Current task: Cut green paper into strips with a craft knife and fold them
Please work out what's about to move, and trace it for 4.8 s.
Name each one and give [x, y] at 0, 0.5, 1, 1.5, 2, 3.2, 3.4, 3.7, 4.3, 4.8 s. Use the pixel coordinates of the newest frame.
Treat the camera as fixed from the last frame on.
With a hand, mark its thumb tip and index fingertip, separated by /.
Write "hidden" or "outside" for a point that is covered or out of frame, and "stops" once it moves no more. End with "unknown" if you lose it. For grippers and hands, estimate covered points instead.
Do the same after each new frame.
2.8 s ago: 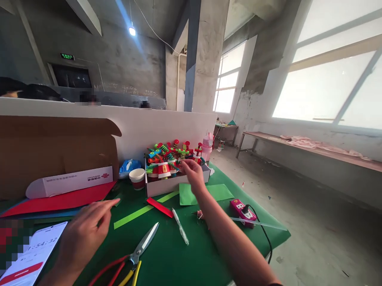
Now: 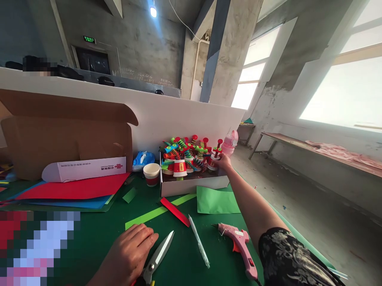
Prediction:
left hand: [144, 238]/[159, 237] [144, 239]/[160, 237] [144, 239]/[159, 239] [146, 239]/[160, 241] [145, 241]/[160, 242] [137, 230]/[140, 238] [137, 230]/[142, 237] [138, 229]/[141, 240] [139, 234]/[140, 246] [141, 234]/[142, 244]
right hand: [213, 157]/[216, 156] [215, 157]/[218, 156] [212, 157]/[214, 155] [213, 157]/[214, 156] [217, 156]/[220, 155] [139, 232]/[130, 228] [138, 232]/[131, 228] [139, 233]/[131, 228] [139, 236]/[131, 230] [139, 236]/[132, 231]

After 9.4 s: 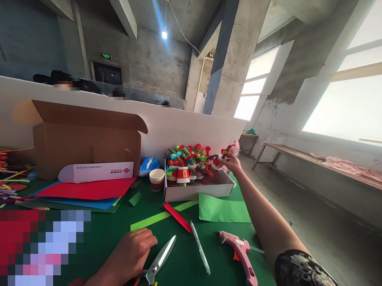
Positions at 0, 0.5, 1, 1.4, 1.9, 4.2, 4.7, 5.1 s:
red-headed paper cup dragon: [220, 160] [218, 161] [216, 163] [216, 162] [216, 163] stops
left hand: [143, 243]/[149, 253] [142, 245]/[149, 254] [143, 243]/[151, 252] [144, 243]/[151, 252] [144, 243]/[151, 252] [194, 155]/[195, 158] unknown
right hand: [219, 160]/[221, 155] [217, 159]/[218, 158] [213, 161]/[215, 159] [215, 161]/[215, 157] [214, 164]/[214, 160] [211, 166]/[212, 161] stops

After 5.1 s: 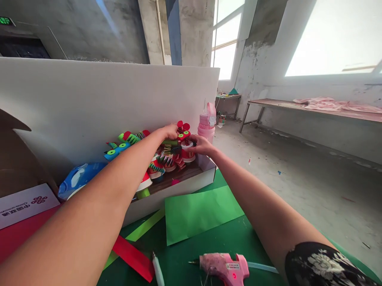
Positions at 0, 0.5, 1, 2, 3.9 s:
green-headed paper cup dragon: [171, 145] [169, 146] [169, 145] [166, 144] [88, 211]
left hand: [185, 134]/[184, 131] [181, 140]/[179, 131] [180, 143]/[177, 131] [177, 137]/[173, 129] unknown
right hand: [185, 149]/[183, 141] [185, 148]/[185, 142] [186, 148]/[189, 144] [189, 142]/[186, 140] unknown

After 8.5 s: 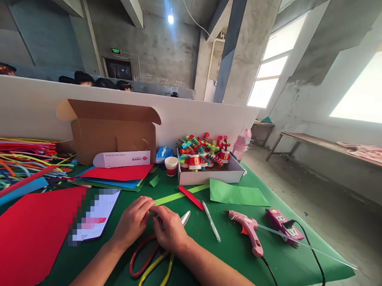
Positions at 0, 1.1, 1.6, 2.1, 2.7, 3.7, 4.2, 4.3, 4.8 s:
scissors with red and yellow handles: [164, 249] [164, 249] [164, 249] [164, 249] [166, 244] outside outside outside [125, 267]
left hand: [145, 207]/[158, 205] outside outside unknown
right hand: [154, 220]/[146, 211] outside outside/[189, 262] outside [190, 244]/[186, 238] outside unknown

